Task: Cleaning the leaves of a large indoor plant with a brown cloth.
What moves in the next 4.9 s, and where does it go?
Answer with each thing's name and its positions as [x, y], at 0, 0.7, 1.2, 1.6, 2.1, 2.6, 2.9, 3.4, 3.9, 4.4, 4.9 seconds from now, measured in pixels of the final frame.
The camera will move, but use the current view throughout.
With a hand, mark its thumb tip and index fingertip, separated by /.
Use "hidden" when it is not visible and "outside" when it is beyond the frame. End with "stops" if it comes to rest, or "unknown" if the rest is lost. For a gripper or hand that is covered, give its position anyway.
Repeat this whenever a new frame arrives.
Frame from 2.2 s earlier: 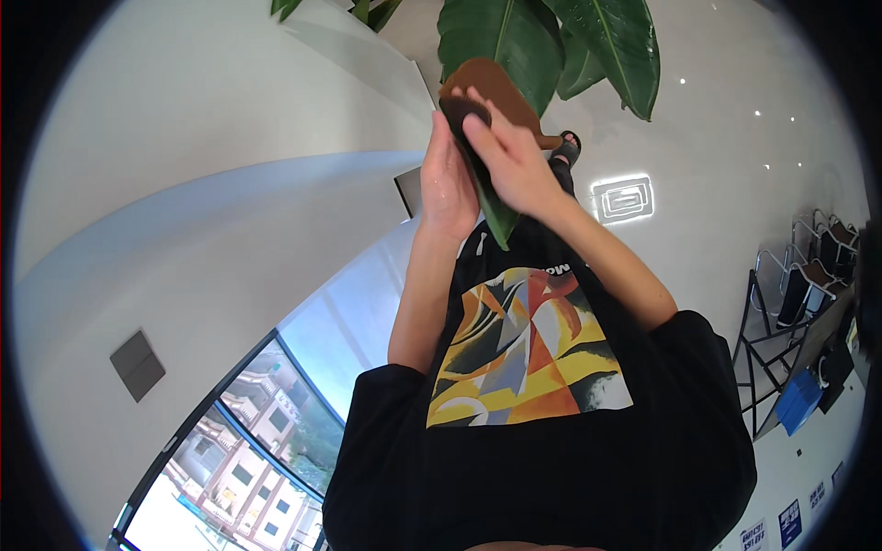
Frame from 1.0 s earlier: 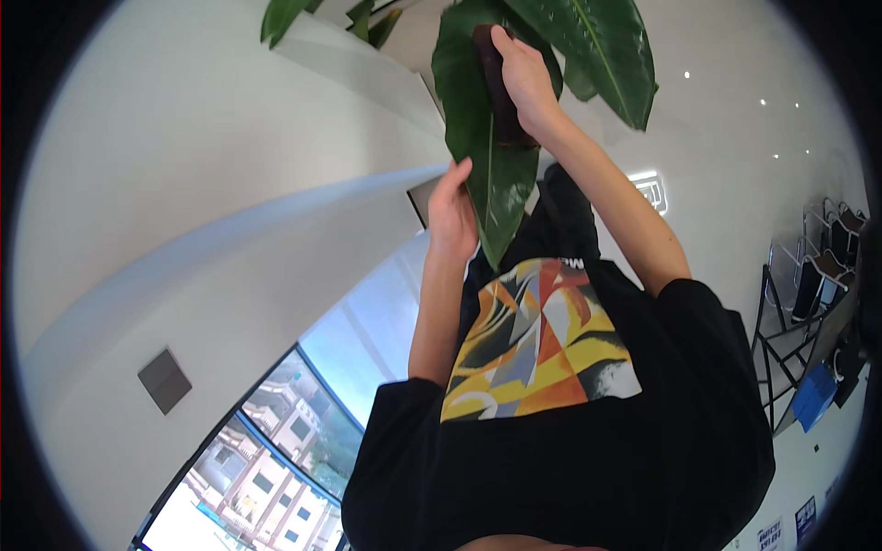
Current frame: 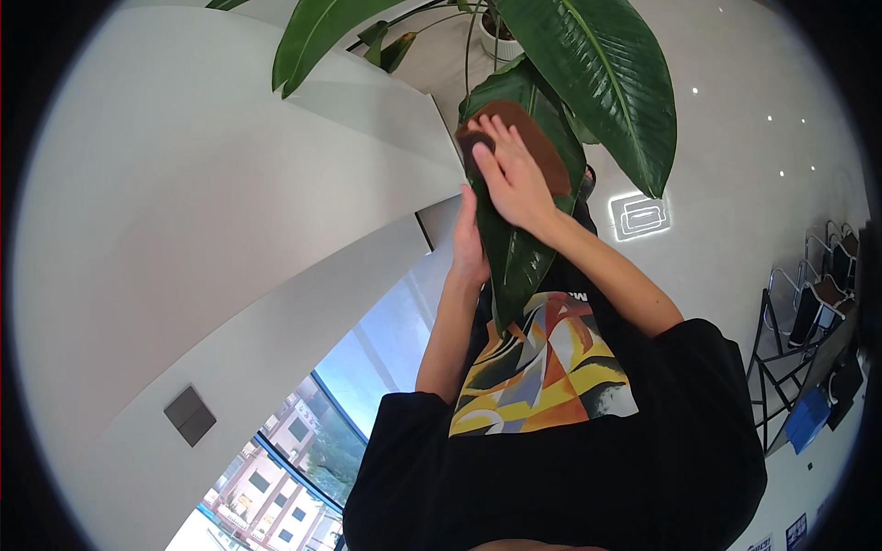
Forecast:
brown cloth: [515, 141] [523, 159] [537, 101] [526, 134] [548, 249] [573, 164] [552, 148] [508, 119] [517, 142] [525, 165] [541, 116]
left hand: [459, 186]/[508, 177] [472, 179]/[506, 171] [488, 172]/[524, 164] [479, 167]/[513, 157] [488, 164]/[509, 156] [459, 159]/[483, 156] [470, 166]/[445, 142] [522, 150]/[513, 104] [522, 144]/[507, 93] unknown
right hand: [482, 152]/[478, 129] [489, 186]/[490, 188] [521, 106]/[524, 81] [507, 142]/[505, 120] [578, 225]/[548, 226] [563, 154]/[547, 145] [544, 118]/[521, 103] [520, 103]/[490, 90] [514, 105]/[480, 89] [499, 151]/[457, 145] [492, 162]/[451, 158]

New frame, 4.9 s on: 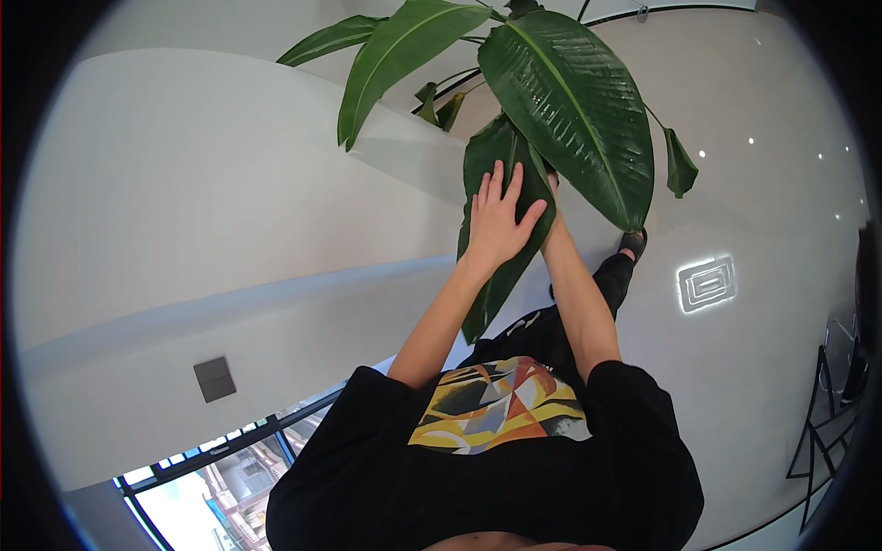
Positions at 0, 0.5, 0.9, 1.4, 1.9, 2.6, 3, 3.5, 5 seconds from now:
brown cloth: [553, 179] [534, 226] [535, 204] [519, 204] [521, 186] [521, 250] [521, 290] [533, 222] [512, 131]
left hand: [543, 207]/[517, 166] [525, 209]/[502, 166] [524, 217]/[499, 177] [519, 219]/[502, 189] [527, 232]/[506, 195] [499, 285]/[457, 256] [483, 285]/[444, 263] [483, 277]/[457, 251] [492, 142]/[509, 132]
right hand: [507, 225]/[472, 223] [504, 222]/[470, 219] [531, 184]/[501, 177] [519, 200]/[500, 194] [516, 189]/[493, 185] [537, 220]/[502, 219] [503, 285]/[468, 293] [507, 227]/[476, 233] [537, 142]/[507, 121]

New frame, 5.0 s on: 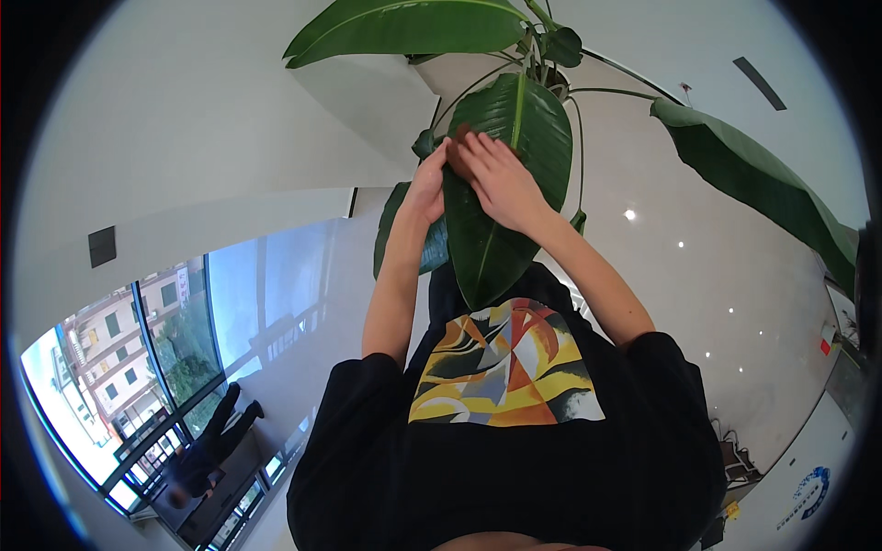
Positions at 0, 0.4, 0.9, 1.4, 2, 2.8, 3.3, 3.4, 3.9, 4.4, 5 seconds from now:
brown cloth: [466, 149] [523, 97] [502, 215] [475, 147] [466, 273] [541, 218] [537, 270] [546, 263] [549, 260] [564, 256] [570, 262]
left hand: [444, 139]/[466, 137] [441, 136]/[466, 136] [440, 133]/[467, 132] [450, 201]/[467, 204] [429, 200]/[451, 191] [514, 229]/[503, 211] [529, 256]/[529, 242] [511, 239]/[509, 225] [555, 267]/[545, 221] [553, 264]/[541, 218] [482, 238]/[471, 227]
right hand: [478, 172]/[469, 138] [548, 116]/[526, 86] [529, 221]/[506, 194] [498, 164]/[482, 132] [484, 285]/[472, 265] [587, 205]/[539, 189] [526, 253]/[524, 227] [518, 260]/[528, 229] [551, 232]/[532, 223] [566, 227]/[553, 225] [553, 245]/[551, 242]

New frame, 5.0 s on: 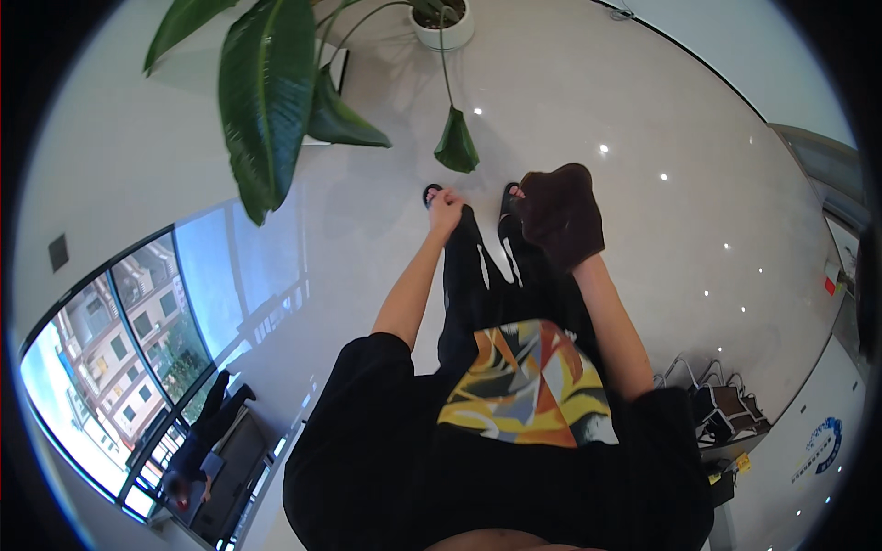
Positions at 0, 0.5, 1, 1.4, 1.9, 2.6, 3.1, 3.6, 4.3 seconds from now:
brown cloth: [561, 215] [565, 254] [560, 214] [544, 227] [571, 251] [521, 234] [516, 156] [487, 205] [486, 199]
left hand: [465, 198]/[454, 187] [458, 165]/[449, 164] [466, 169]/[476, 166] [512, 177]/[506, 164] [496, 180]/[486, 172] [507, 215]/[509, 204] [497, 204]/[500, 196] [475, 210]/[488, 195] [458, 203]/[482, 177]
right hand: [540, 196]/[538, 194] [540, 249]/[543, 239] [540, 202]/[541, 190] [530, 214]/[540, 200] [537, 241]/[553, 238] [507, 225]/[506, 206] [500, 161]/[504, 133] [472, 220]/[470, 177] [473, 212]/[466, 172]

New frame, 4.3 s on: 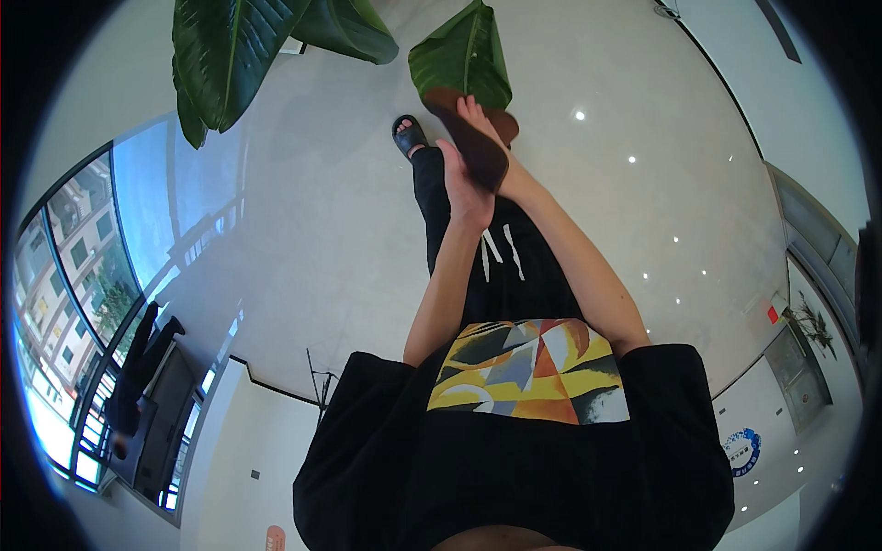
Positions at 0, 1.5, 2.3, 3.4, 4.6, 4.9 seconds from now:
brown cloth: [474, 138] [503, 47] [496, 42] [603, 96] [576, 117] [555, 101]
left hand: [442, 137]/[474, 113] [430, 75]/[473, 69] [484, 94]/[488, 73] [457, 71]/[437, 62] [571, 175]/[585, 156] [585, 167]/[587, 134]
right hand: [455, 150]/[457, 103] [513, 13]/[487, 10] [500, 33]/[490, 35] [638, 95]/[615, 69] [591, 130]/[577, 110] [552, 125]/[546, 107]

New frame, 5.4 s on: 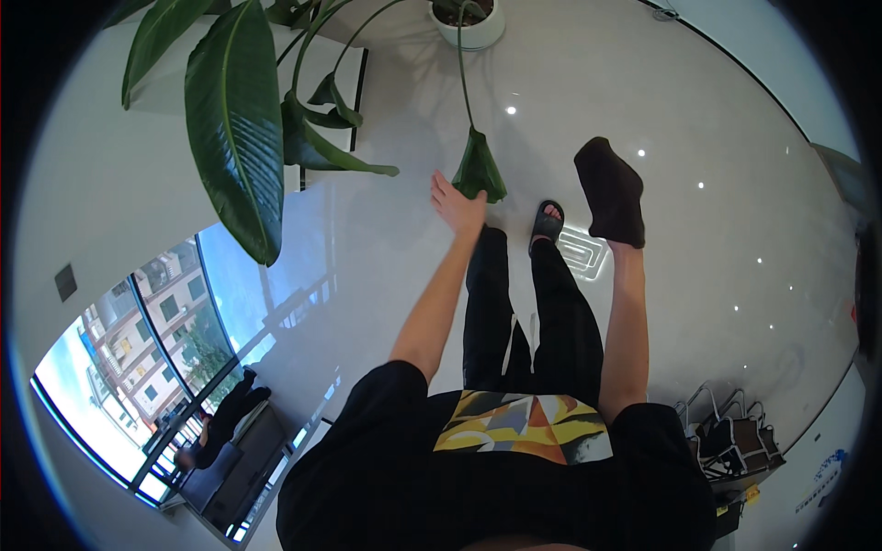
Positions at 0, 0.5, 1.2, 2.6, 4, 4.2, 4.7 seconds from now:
brown cloth: [611, 191] [582, 191] [532, 203] [532, 204] [516, 259] [532, 230] [538, 196]
left hand: [476, 190]/[442, 172] [480, 186]/[474, 180] [495, 187]/[427, 162] [500, 190]/[436, 166] [493, 193]/[457, 161] [516, 200]/[474, 166] [514, 189]/[460, 157]
right hand: [597, 200]/[602, 171] [552, 191]/[551, 160] [490, 203]/[492, 172] [499, 201]/[505, 165] [484, 233]/[483, 193] [482, 208]/[479, 169] [464, 191]/[456, 154]

